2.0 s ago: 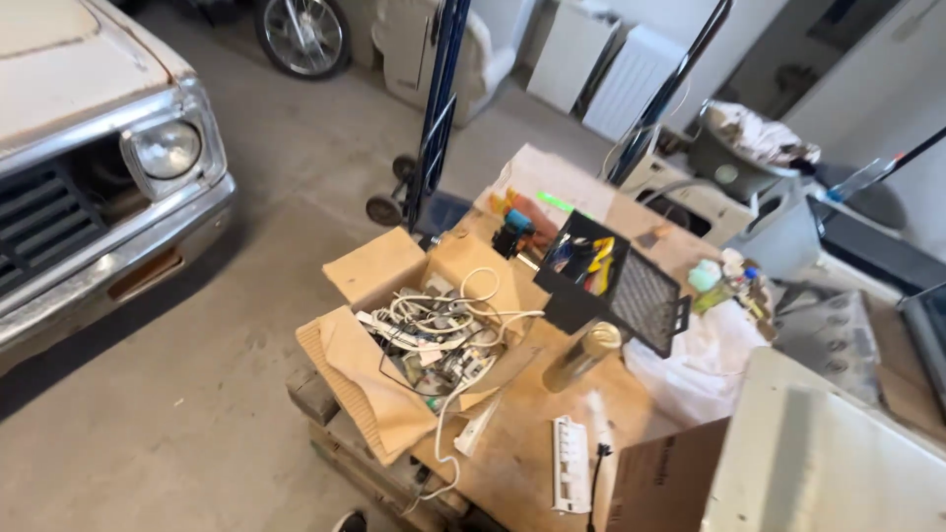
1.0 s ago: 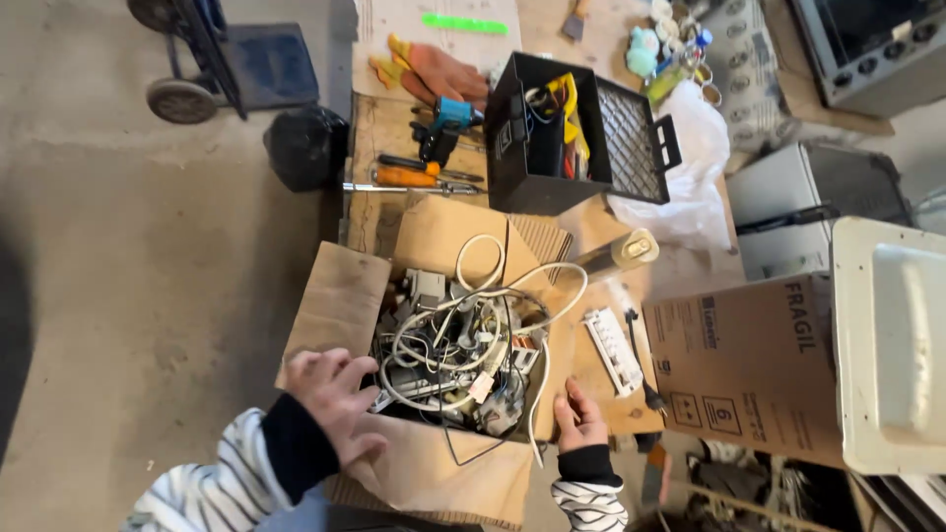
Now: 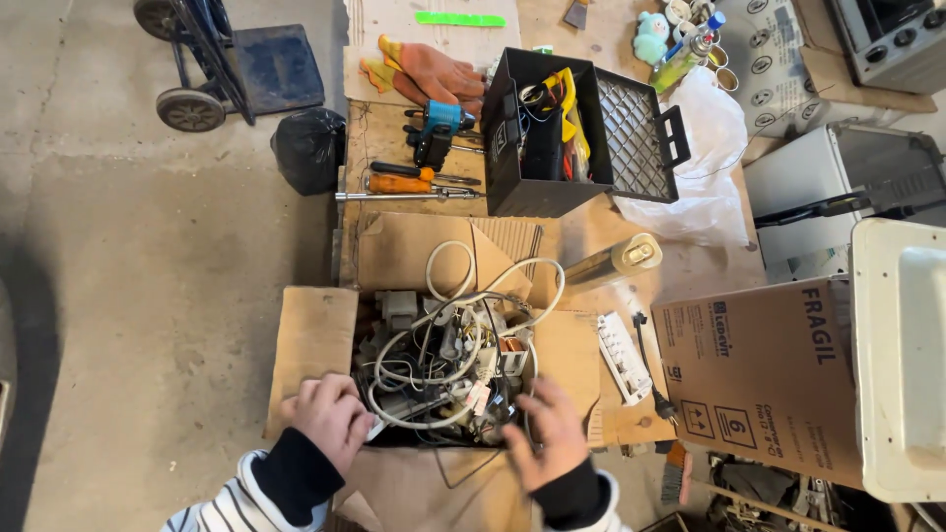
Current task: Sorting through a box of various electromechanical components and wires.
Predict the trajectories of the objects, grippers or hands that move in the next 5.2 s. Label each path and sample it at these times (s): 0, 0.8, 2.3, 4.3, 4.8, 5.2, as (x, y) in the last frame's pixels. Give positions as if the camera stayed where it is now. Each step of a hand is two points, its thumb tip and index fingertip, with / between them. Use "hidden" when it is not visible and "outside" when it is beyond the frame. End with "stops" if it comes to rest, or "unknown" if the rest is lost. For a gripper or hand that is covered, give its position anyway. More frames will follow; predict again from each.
white and grey rectangular bracket assembly: (414, 405) (413, 372) (447, 370) outside outside hidden
white cable with tangled wires: (455, 340) (462, 297) (566, 302) stops
left hand: (370, 419)/(359, 417) (385, 391)/(361, 373) (463, 321)/(441, 299) unknown
right hand: (510, 427)/(525, 398) (459, 368)/(466, 334) (523, 364)/(524, 345) outside outside unknown

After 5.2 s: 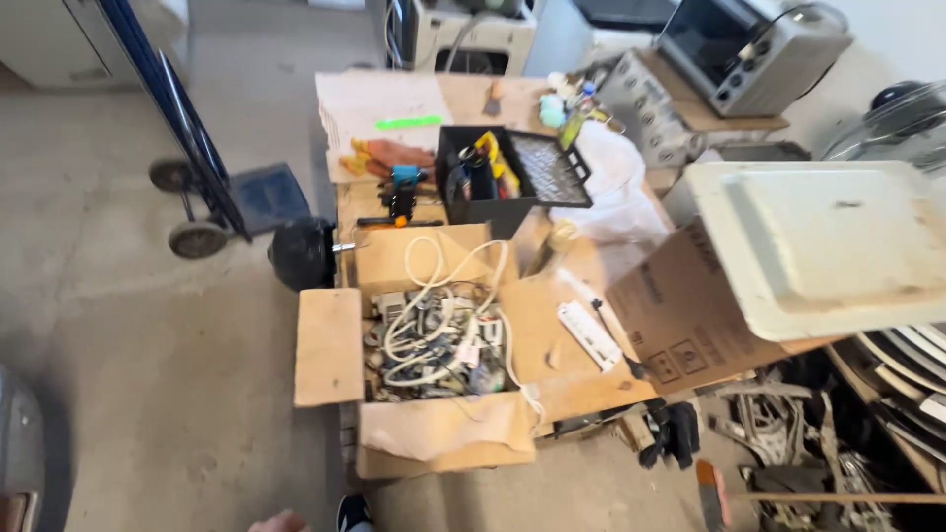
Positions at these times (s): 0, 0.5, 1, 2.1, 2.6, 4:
open cardboard box of components: (432, 347) (432, 347) (369, 430) (390, 428) stops
white cable with tangled wires: (443, 307) (443, 307) (302, 354) (274, 362) (343, 358) (399, 370)

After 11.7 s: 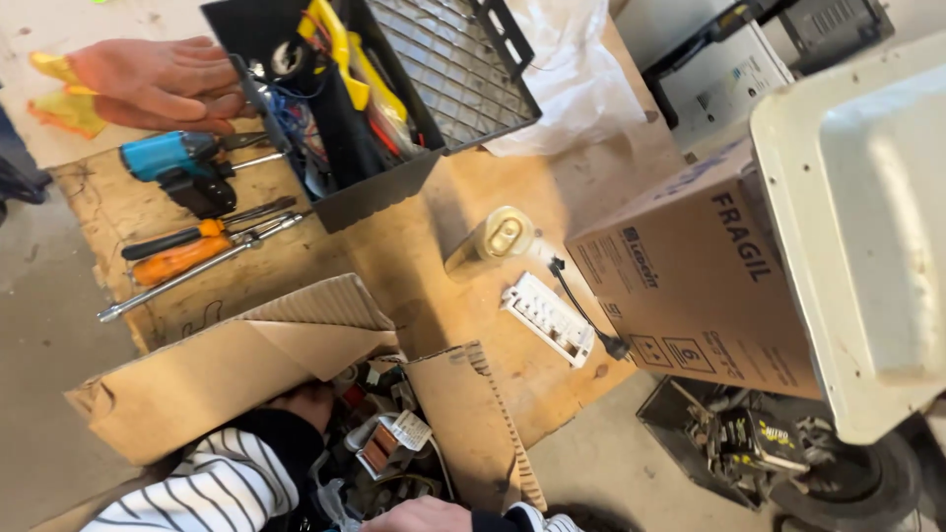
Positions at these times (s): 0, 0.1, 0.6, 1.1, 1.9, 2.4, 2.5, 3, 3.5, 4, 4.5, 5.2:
small white plastic piece: hidden hidden hidden hidden hidden hidden hidden hidden (354, 414) (415, 451) (601, 332) (576, 332)
grey component in clear plastic bag: hidden hidden (339, 525) outside outside outside outside outside outside outside stops
left hand: (323, 413)/(328, 398) (320, 406)/(324, 390) (331, 386)/(324, 382) (328, 382)/(326, 376) (310, 415)/(307, 401) (289, 531)/(298, 511) (286, 507)/(287, 490) (331, 416)/(331, 403) (351, 419)/(350, 405) (393, 473)/(385, 455) unknown
right hand: (395, 526)/outside outside outside/(381, 516) outside/(385, 526) outside outside outside outside outside (426, 451)/(412, 435) (603, 346)/(602, 335) (578, 338)/(587, 328)

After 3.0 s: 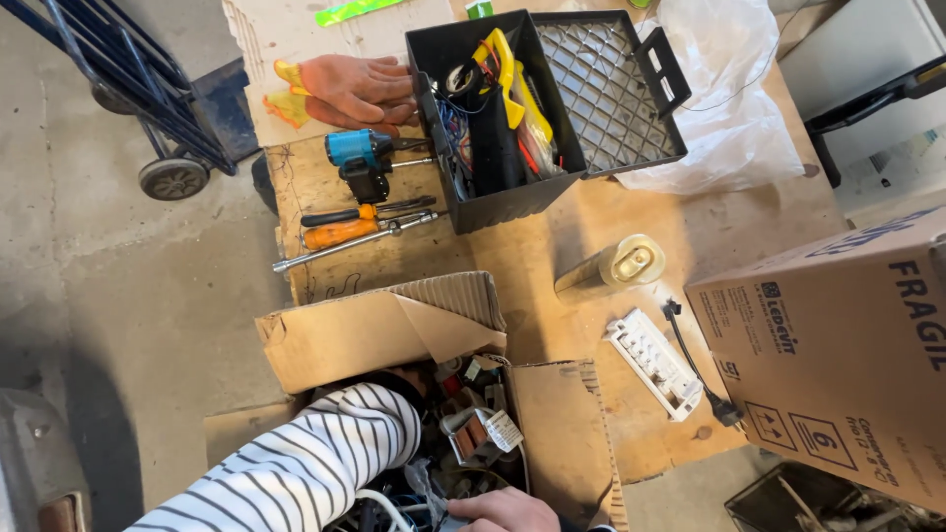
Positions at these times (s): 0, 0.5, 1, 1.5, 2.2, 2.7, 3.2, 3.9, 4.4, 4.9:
white cable with tangled wires: (381, 514) hidden hidden hidden (353, 521) outside outside (292, 518) outside outside
small white plastic piece: hidden (440, 396) (493, 438) (689, 375) (660, 374) hidden hidden hidden hidden hidden
grey component in clear plastic bag: (426, 492) (436, 508) outside outside outside outside (302, 489) (439, 454) (458, 522) outside
left hand: (408, 406)/(410, 395) (437, 399)/(438, 388) (472, 451)/(466, 435) unknown
right hand: outside/(466, 523) (468, 528)/(455, 509) (501, 442)/(491, 425) (690, 389)/(689, 377) (661, 381)/(672, 372) outside/(372, 422) (438, 425)/(440, 416) (541, 371)/(538, 359) (568, 428)/(520, 377) outside/(450, 501)

